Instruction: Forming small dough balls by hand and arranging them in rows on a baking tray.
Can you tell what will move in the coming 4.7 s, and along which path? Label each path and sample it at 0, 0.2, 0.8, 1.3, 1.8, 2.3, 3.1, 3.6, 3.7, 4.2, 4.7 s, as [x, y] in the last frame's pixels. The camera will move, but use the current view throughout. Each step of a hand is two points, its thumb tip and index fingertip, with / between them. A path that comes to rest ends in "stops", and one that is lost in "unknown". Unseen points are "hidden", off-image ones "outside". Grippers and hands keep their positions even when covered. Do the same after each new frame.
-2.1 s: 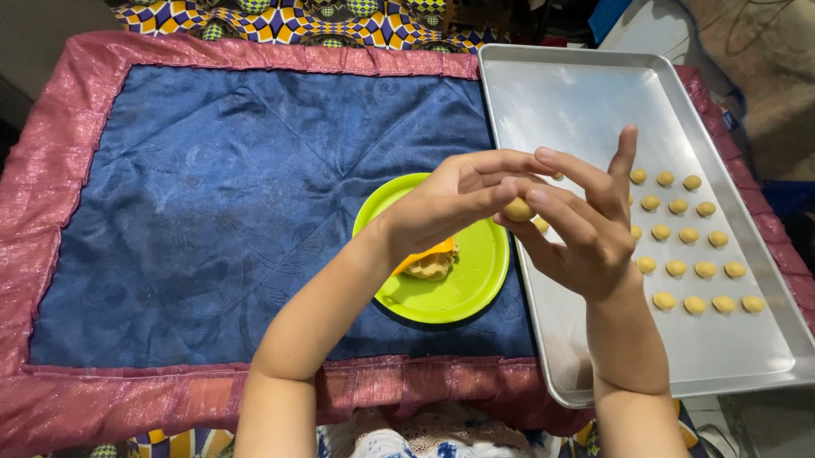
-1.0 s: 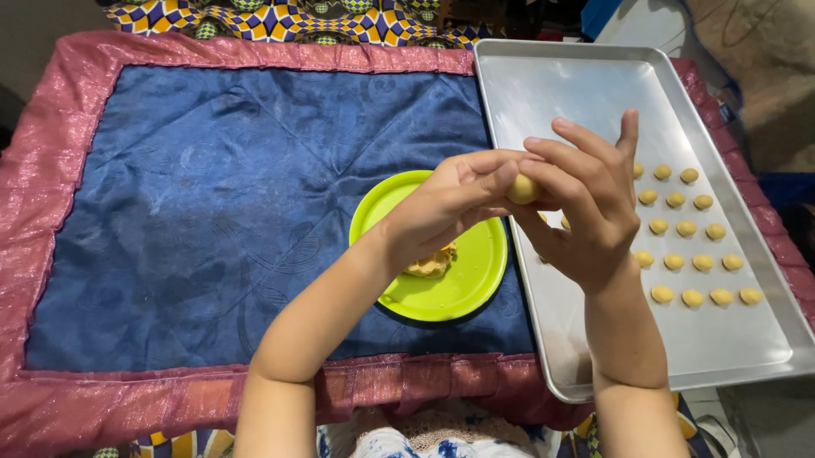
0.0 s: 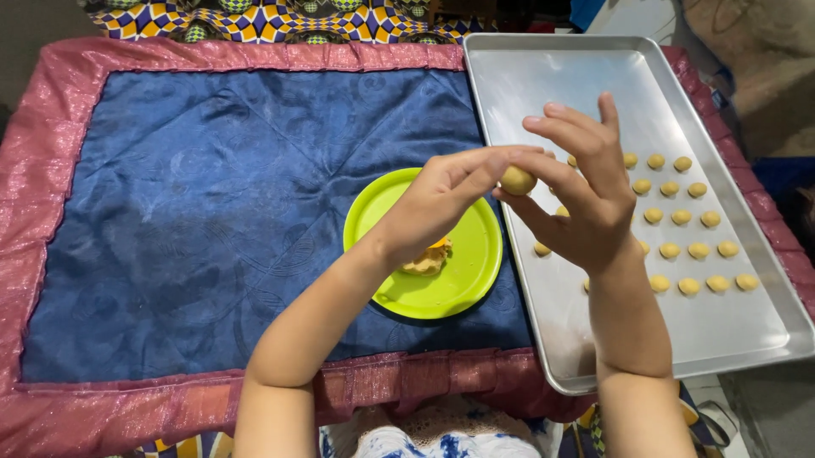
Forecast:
small yellow dough ball: [517, 179] [548, 177] [550, 244] [552, 276] stops
orange plastic measuring spoon: [437, 244] [437, 244] [437, 244] [437, 244] [425, 239] [361, 186] [359, 191] [360, 193] stops
left hand: [501, 163]/[538, 159] [486, 145]/[532, 146] [500, 153]/[529, 149] [513, 199]/[548, 168] [414, 249]/[409, 237] [354, 204]/[353, 199] [354, 203]/[353, 202] [356, 207]/[356, 204] stops
right hand: [495, 179]/[512, 156] [528, 188]/[547, 160] [557, 258]/[546, 238] [581, 246]/[569, 201] [501, 222]/[488, 203] [422, 231]/[399, 216] [384, 265]/[379, 234] [395, 239]/[384, 228] [398, 235]/[386, 227] [438, 212]/[417, 208] [435, 214]/[415, 200]

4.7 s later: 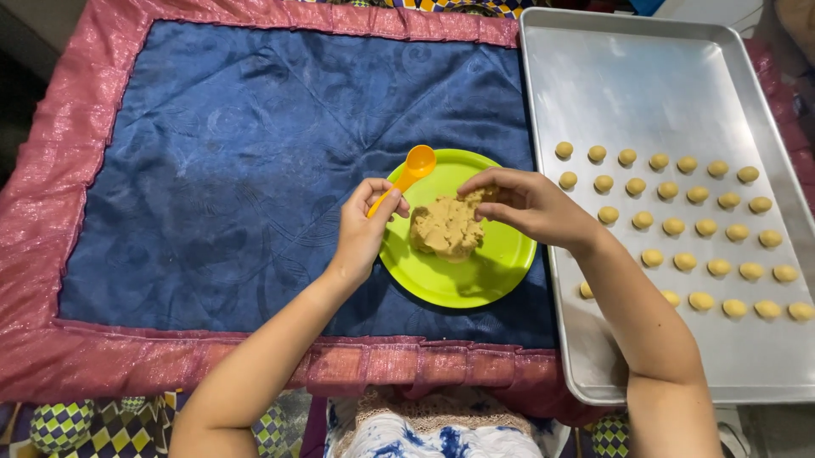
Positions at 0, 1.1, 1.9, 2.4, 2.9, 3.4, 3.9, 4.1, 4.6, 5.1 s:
orange plastic measuring spoon: [404, 179] [406, 181] [407, 182] [407, 183] [408, 184] [408, 184] [409, 183] [408, 183] [431, 205] [436, 211]
small piece of yellow dough: [481, 197] [474, 202] [495, 185] [502, 184] [511, 188] [527, 182] [521, 188] [512, 188] [491, 190] [468, 197]
left hand: [398, 192]/[397, 189] [399, 192]/[400, 189] [400, 194]/[401, 191] [400, 194]/[401, 191] [402, 195]/[403, 192] [401, 195]/[403, 192] [400, 195]/[402, 192] [401, 195]/[402, 192] [419, 215]/[425, 208] [425, 220]/[433, 213]
right hand: [479, 209]/[460, 191] [483, 199]/[450, 195] [494, 199]/[471, 153] [506, 191]/[483, 181] [509, 184]/[491, 184] [507, 179]/[494, 189] [501, 200]/[498, 153] [502, 185]/[487, 180] [488, 195]/[474, 167] [475, 201]/[454, 167]

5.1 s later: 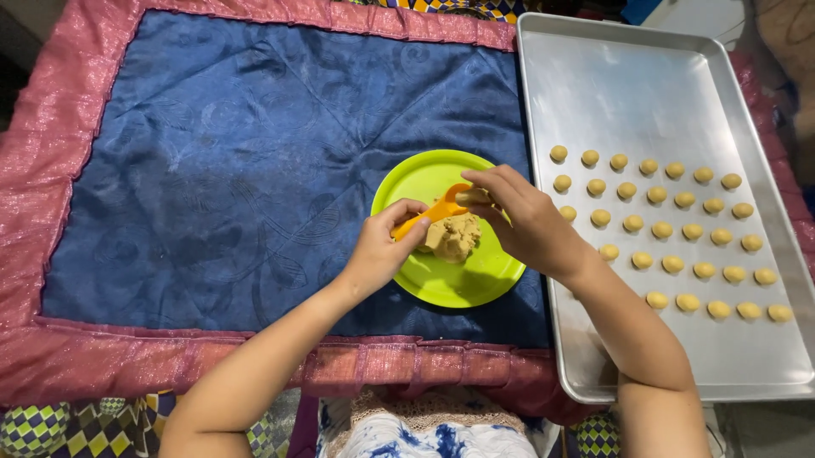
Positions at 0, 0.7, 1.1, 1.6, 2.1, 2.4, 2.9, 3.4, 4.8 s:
orange plastic measuring spoon: [436, 211] [444, 227] [447, 229] [442, 221] [442, 220] [433, 213] [435, 227] [439, 220] hidden
small piece of yellow dough: [470, 198] [468, 214] [471, 217] [466, 207] [467, 204] [456, 195] [459, 209] [489, 184] hidden
left hand: [425, 220]/[432, 214] [438, 235]/[440, 230] [436, 238]/[439, 234] [431, 229]/[435, 223] [433, 226]/[437, 223] [424, 221]/[428, 215] [432, 234]/[433, 230] [435, 228]/[432, 223] [547, 142]/[550, 107]
right hand: [476, 203]/[457, 168] [467, 213]/[447, 202] [471, 216]/[453, 214] [483, 190]/[458, 177] [488, 176]/[469, 178] [466, 220]/[454, 179] [452, 210]/[444, 194] [483, 186]/[475, 168] [484, 236]/[514, 148]

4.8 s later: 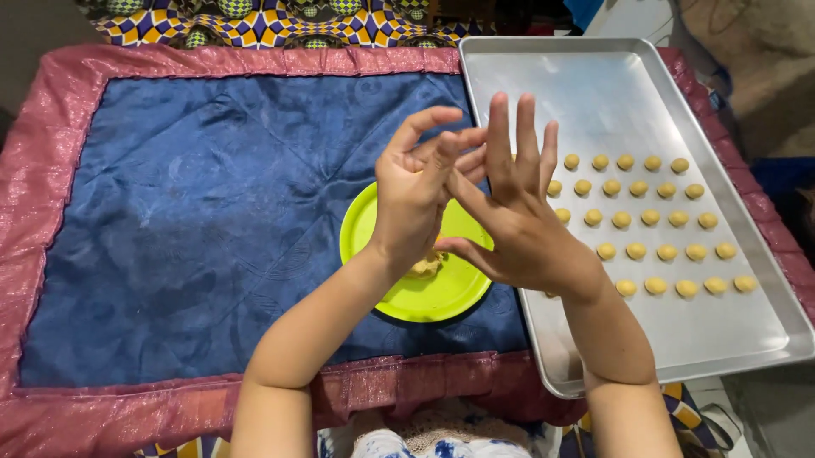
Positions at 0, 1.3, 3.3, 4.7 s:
left hand: [449, 146]/[456, 117] [450, 176]/[491, 151] [494, 234]/[525, 179] [455, 172]/[518, 164]
right hand: [428, 239]/[433, 156] [462, 342]/[398, 252] [456, 277]/[422, 187] [449, 337]/[392, 242]

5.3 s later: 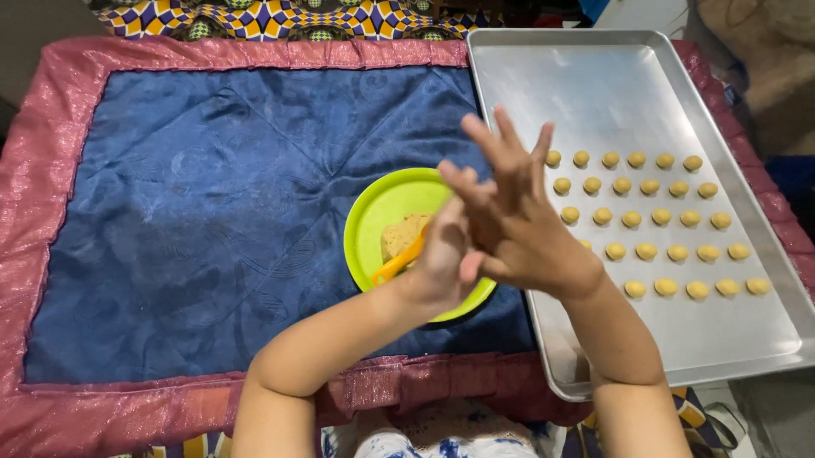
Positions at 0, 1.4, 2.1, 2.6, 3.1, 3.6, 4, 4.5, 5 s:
left hand: [473, 195]/[519, 175] [492, 236]/[504, 154] [475, 189]/[527, 158] [448, 163]/[503, 140] [471, 184]/[511, 191] [475, 186]/[538, 178] [488, 239]/[527, 208] [485, 199]/[522, 187] [458, 213]/[517, 159]
right hand: [454, 286]/[428, 185] [454, 343]/[405, 244] [462, 303]/[429, 204] [458, 341]/[408, 240] [462, 358]/[397, 259] [455, 292]/[428, 202] [464, 296]/[427, 206] [463, 292]/[433, 186] [453, 321]/[408, 231]

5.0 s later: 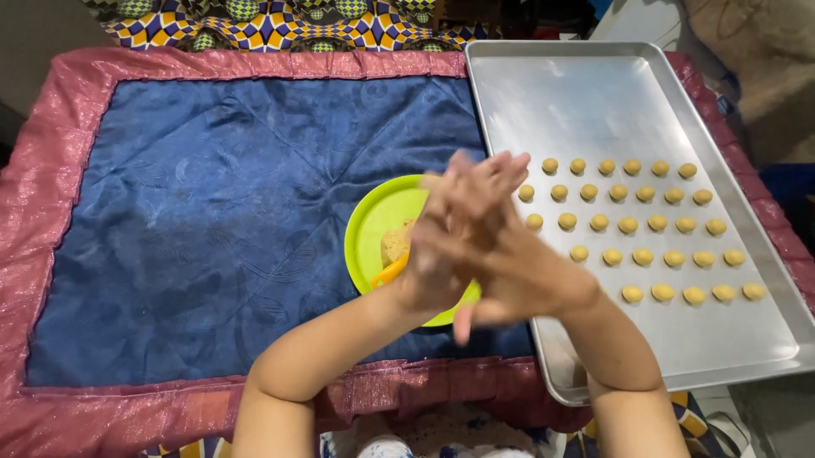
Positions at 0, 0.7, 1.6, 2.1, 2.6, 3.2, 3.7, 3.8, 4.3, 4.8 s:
left hand: [454, 216]/[511, 164] [489, 208]/[532, 174] [466, 190]/[506, 173] [484, 203]/[516, 194] [500, 218]/[523, 172] [465, 264]/[503, 171] [478, 218]/[528, 179] [485, 208]/[532, 187] [459, 204]/[515, 171] [450, 283]/[491, 184]
right hand: [450, 323]/[405, 235] [458, 298]/[440, 191] [460, 309]/[420, 209] [468, 313]/[418, 214] [445, 267]/[437, 202] [460, 330]/[400, 233] [464, 301]/[421, 209] [461, 275]/[437, 184] [447, 258]/[432, 188] [456, 331]/[403, 235]

